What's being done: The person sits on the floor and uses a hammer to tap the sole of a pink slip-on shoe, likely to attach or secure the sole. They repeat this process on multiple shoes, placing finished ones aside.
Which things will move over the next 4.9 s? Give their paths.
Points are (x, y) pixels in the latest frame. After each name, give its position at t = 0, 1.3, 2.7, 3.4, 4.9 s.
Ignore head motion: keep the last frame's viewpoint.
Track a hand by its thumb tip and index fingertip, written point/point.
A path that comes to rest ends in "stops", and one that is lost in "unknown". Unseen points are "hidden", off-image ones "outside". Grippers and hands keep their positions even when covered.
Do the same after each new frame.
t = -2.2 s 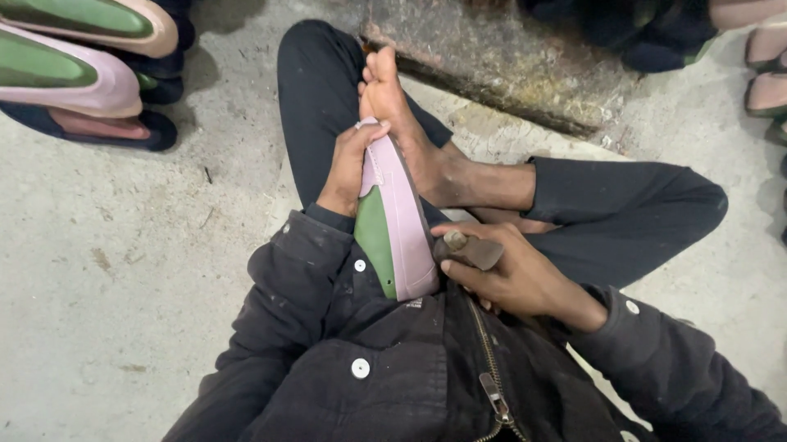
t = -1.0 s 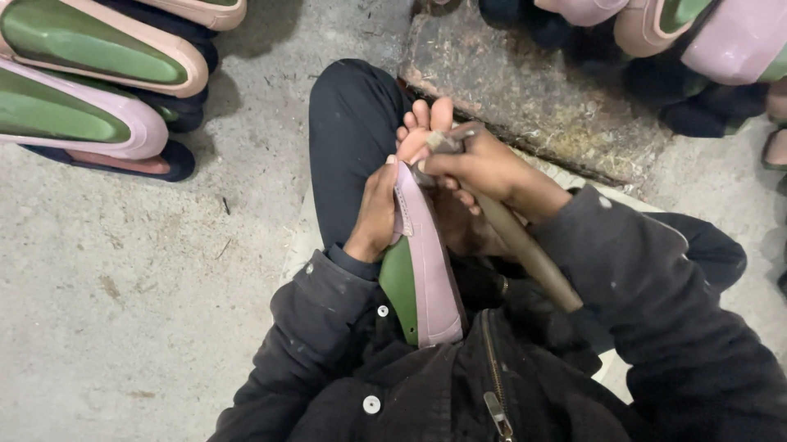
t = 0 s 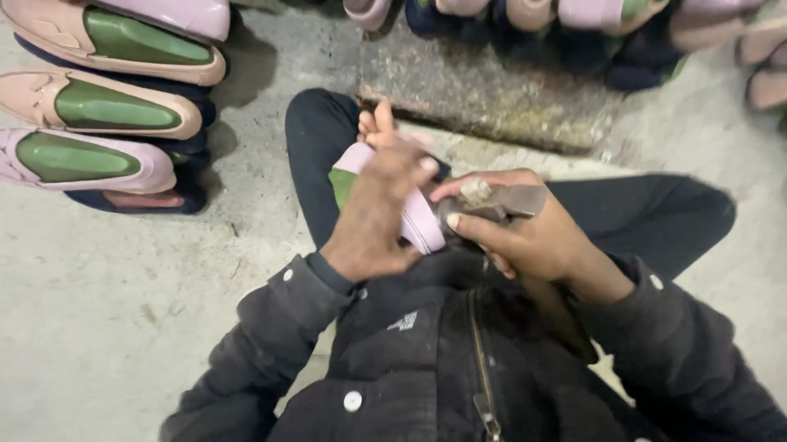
wooden-handled hammer: (510, 221) (408, 158) (401, 186) (458, 187) (499, 242)
pink loafer on green last: (387, 199) (365, 202) (324, 153) (361, 164) (390, 231)
left hand: (431, 235)/(432, 163) (403, 228)/(413, 216) (315, 126)/(294, 83) (393, 163)/(363, 114) (430, 260)/(427, 210)
right hand: (450, 220)/(433, 205) (361, 153)/(363, 145) (360, 132)/(339, 96) (408, 149)/(390, 93) (452, 224)/(457, 204)

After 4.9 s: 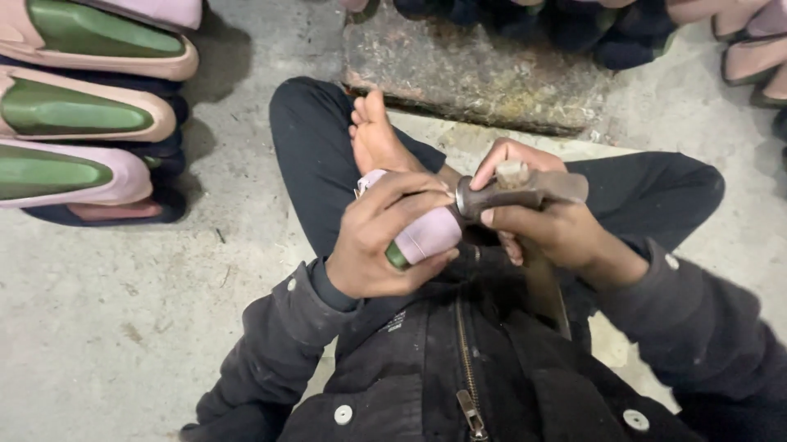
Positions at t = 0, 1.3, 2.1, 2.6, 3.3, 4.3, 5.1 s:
wooden-handled hammer: (526, 227) (457, 255) (488, 261) (443, 292) (449, 240) (442, 162) hidden
pink loafer on green last: (412, 223) (379, 199) (393, 245) (394, 266) (387, 204) (395, 213) (75, 66)
left hand: (456, 251)/(451, 199) (421, 226)/(416, 156) (402, 321)/(417, 250) (368, 211)/(353, 179) (329, 135)/(359, 144) (367, 148)/(364, 142) (28, 95)/outside
right hand: (476, 212)/(478, 191) (437, 229)/(423, 201) (448, 269)/(438, 254) (438, 314)/(417, 302) (404, 235)/(411, 222) (418, 169)/(414, 141) (171, 103)/(155, 57)

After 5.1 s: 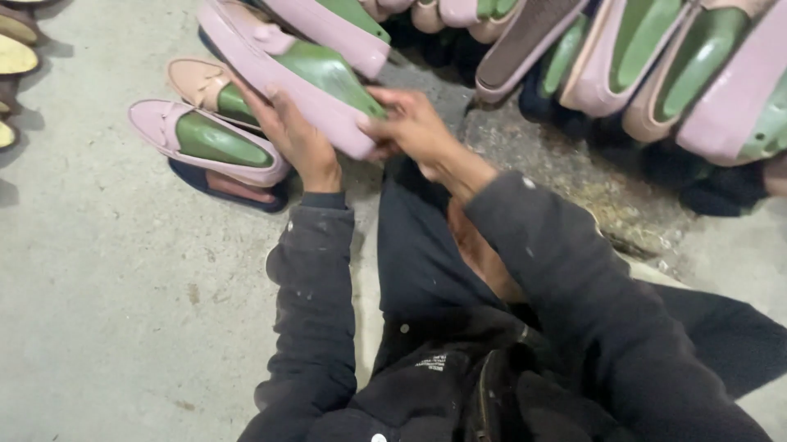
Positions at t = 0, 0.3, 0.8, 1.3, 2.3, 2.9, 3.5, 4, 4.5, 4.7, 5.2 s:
wooden-handled hammer: hidden hidden hidden (512, 233) (512, 233) (512, 233) (541, 263) (570, 294) (570, 370) (566, 373) (557, 361)
pink loafer on green last: (298, 80) (251, 50) (249, 51) (296, 79) stops
pink loafer on green last: hidden hidden hidden hidden outside outside (663, 320) (512, 300) (538, 302) (525, 302) (520, 294)
left hand: (270, 90)/(226, 71) (263, 70)/(208, 51) (265, 66)/(226, 38) (365, 108)/(344, 82) outside outside (675, 238)/(673, 229) (504, 218)/(510, 219) (537, 225)/(535, 225) (521, 221)/(515, 224) (522, 223)/(513, 227)
right hand: (355, 125)/(352, 90) (298, 81)/(298, 59) (318, 91)/(324, 88) (397, 115)/(396, 98) outside outside (619, 306)/(607, 320) (598, 308)/(620, 217) (591, 384)/(564, 337) (591, 383)/(568, 337) (566, 347)/(551, 319)

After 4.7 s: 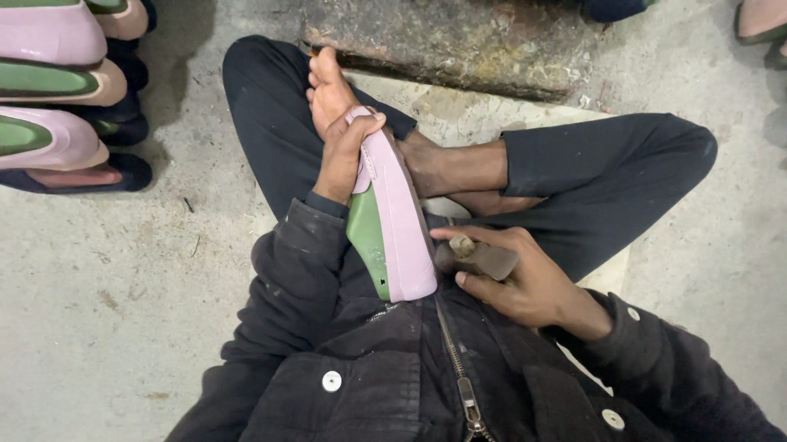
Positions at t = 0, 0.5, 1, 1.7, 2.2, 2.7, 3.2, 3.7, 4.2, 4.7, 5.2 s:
wooden-handled hammer: (480, 259) (468, 251) (461, 205) (470, 155) (427, 95) (469, 136) (461, 238) (451, 227) (434, 198) (388, 146) (360, 109)
pink loafer on green last: (391, 211) (384, 207) (378, 200) (368, 188) (277, 97) (313, 136) (348, 180) (336, 178) (336, 178) (344, 187) (320, 167)
left hand: (379, 117)/(377, 122) (382, 118)/(377, 126) (375, 114)/(373, 119) (331, 87)/(379, 86) (317, 74)/outside (380, 144)/(326, 34) (383, 216)/(372, 187) (374, 201)/(371, 202) (369, 201)/(376, 196) (374, 212)/(382, 207) (358, 239)/(360, 182)
right hand: (467, 274)/(438, 234) (435, 247)/(415, 222) (404, 184)/(396, 163) (362, 90)/(347, 92) (278, 15)/outside (362, 105)/(349, 77) (413, 227)/(401, 202) (368, 176)/(372, 178) (341, 135)/(353, 133) (315, 122)/(319, 108) (316, 134)/(301, 108)

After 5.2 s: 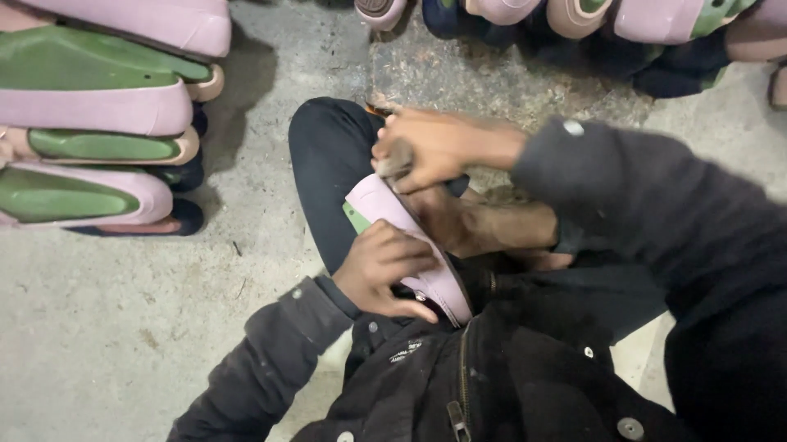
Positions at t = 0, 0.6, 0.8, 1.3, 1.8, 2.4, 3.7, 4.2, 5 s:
wooden-handled hammer: (412, 166) (468, 258) (443, 255) (528, 320) (577, 332) (501, 305) (501, 310) (517, 309) (546, 193)
pink loafer on green last: (403, 248) (351, 226) (349, 222) (387, 254) (457, 329) (381, 293) (371, 275) (386, 278) (420, 272)
left hand: (442, 323)/(443, 266) (350, 197)/(339, 142) (358, 203)/(329, 142) (420, 248)/(380, 198) (495, 337)/(471, 298) (424, 295)/(389, 253) (400, 272)/(371, 231) (422, 282)/(393, 240) (458, 303)/(430, 193)
right hand: (389, 206)/(374, 181) (407, 198)/(373, 160) (396, 178)/(365, 122) (434, 241)/(406, 191) (502, 321)/(524, 311) (441, 276)/(452, 251) (450, 265)/(469, 278) (474, 283)/(490, 290) (495, 173)/(519, 181)

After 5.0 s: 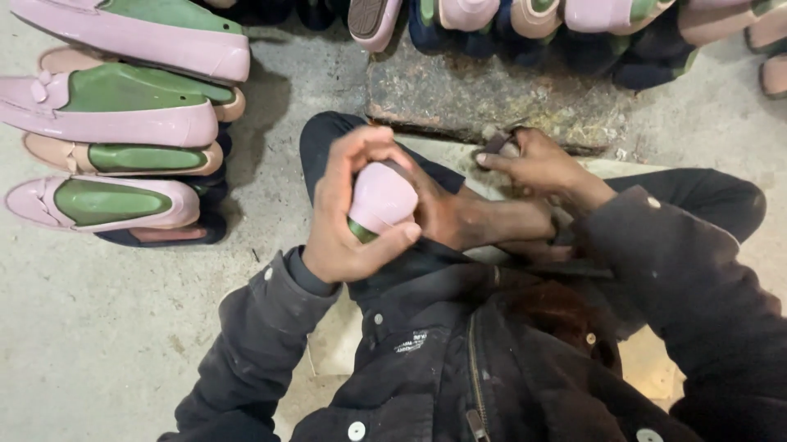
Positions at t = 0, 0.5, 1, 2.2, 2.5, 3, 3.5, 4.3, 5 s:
wooden-handled hammer: (523, 166) (533, 179) stops
pink loafer on green last: (382, 199) (408, 225) (376, 157) (358, 157) (360, 159) (358, 158) (379, 166) (372, 152) (344, 164)
left hand: (416, 223)/(388, 133) (347, 319)/(411, 215) (319, 70)/(328, 104) (331, 94)/(337, 105) (341, 97)/(342, 101) (349, 105)/(335, 109) (346, 116)/(354, 133) (357, 89)/(372, 91) (290, 116)/(319, 124)
right hand: (478, 156)/(502, 163) (438, 162)/(381, 150) (330, 61)/(368, 102) (345, 121)/(350, 92) (350, 140)/(363, 91) (368, 177)/(384, 131) (314, 49)/(362, 93) (359, 214)/(371, 148) (334, 169)/(335, 108)

